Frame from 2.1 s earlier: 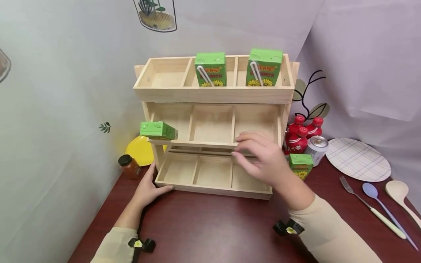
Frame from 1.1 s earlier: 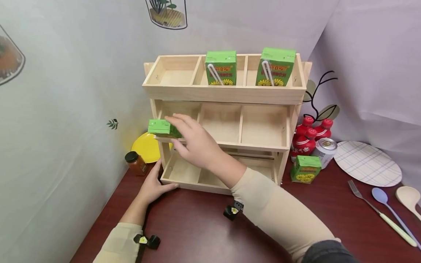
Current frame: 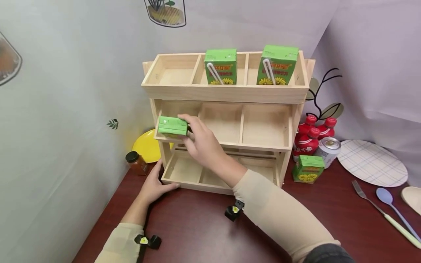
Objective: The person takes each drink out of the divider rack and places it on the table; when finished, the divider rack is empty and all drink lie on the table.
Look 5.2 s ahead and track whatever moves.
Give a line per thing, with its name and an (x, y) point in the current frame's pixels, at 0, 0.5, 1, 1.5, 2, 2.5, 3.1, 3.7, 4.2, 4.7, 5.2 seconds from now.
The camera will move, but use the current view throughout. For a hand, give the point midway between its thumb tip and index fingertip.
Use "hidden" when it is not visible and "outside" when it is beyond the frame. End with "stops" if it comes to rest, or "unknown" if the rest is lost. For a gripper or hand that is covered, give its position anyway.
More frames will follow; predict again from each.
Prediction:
green drink carton: (173, 127) (225, 137) (298, 183) (333, 201) (340, 184) (340, 174) (353, 176) stops
green drink carton with straw: (277, 66) (277, 66) (277, 66) (277, 66) (277, 66) (277, 66) (277, 66) (277, 66) (275, 66) (281, 67) (303, 61)
right hand: (176, 124) (230, 136) (308, 183) (344, 201) (348, 180) (345, 170) (348, 129) (320, 67) (277, 57) (284, 63) (310, 53)

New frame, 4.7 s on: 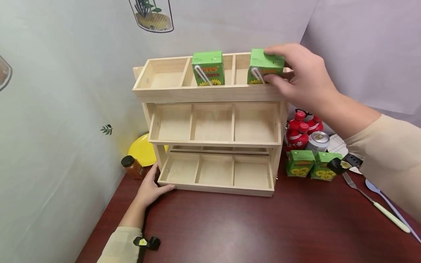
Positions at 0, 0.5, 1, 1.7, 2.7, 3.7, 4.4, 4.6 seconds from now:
green drink carton with straw: (265, 66) (283, 60) (306, 66) (307, 119) (310, 163) (305, 178) stops
right hand: (266, 63) (288, 52) (316, 60) (318, 120) (317, 167) (310, 177) stops

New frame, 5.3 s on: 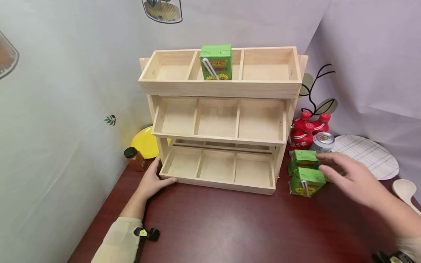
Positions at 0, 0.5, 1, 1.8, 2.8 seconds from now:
right hand: (319, 164) (327, 121) (302, 99) (254, 75) (216, 58)

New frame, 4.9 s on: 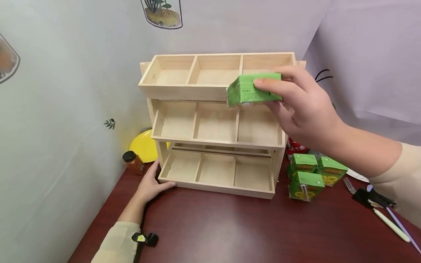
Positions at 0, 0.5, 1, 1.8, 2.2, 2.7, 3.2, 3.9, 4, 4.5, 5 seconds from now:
green drink carton with straw: (254, 90) (273, 106) (288, 121) (306, 136) (316, 139) (326, 146) (345, 158) (352, 179) (349, 181) (337, 191) (336, 188)
right hand: (261, 89) (286, 109) (303, 123) (324, 141) (334, 144) (343, 151) (364, 162) (370, 184) (365, 185) (352, 196) (348, 192)

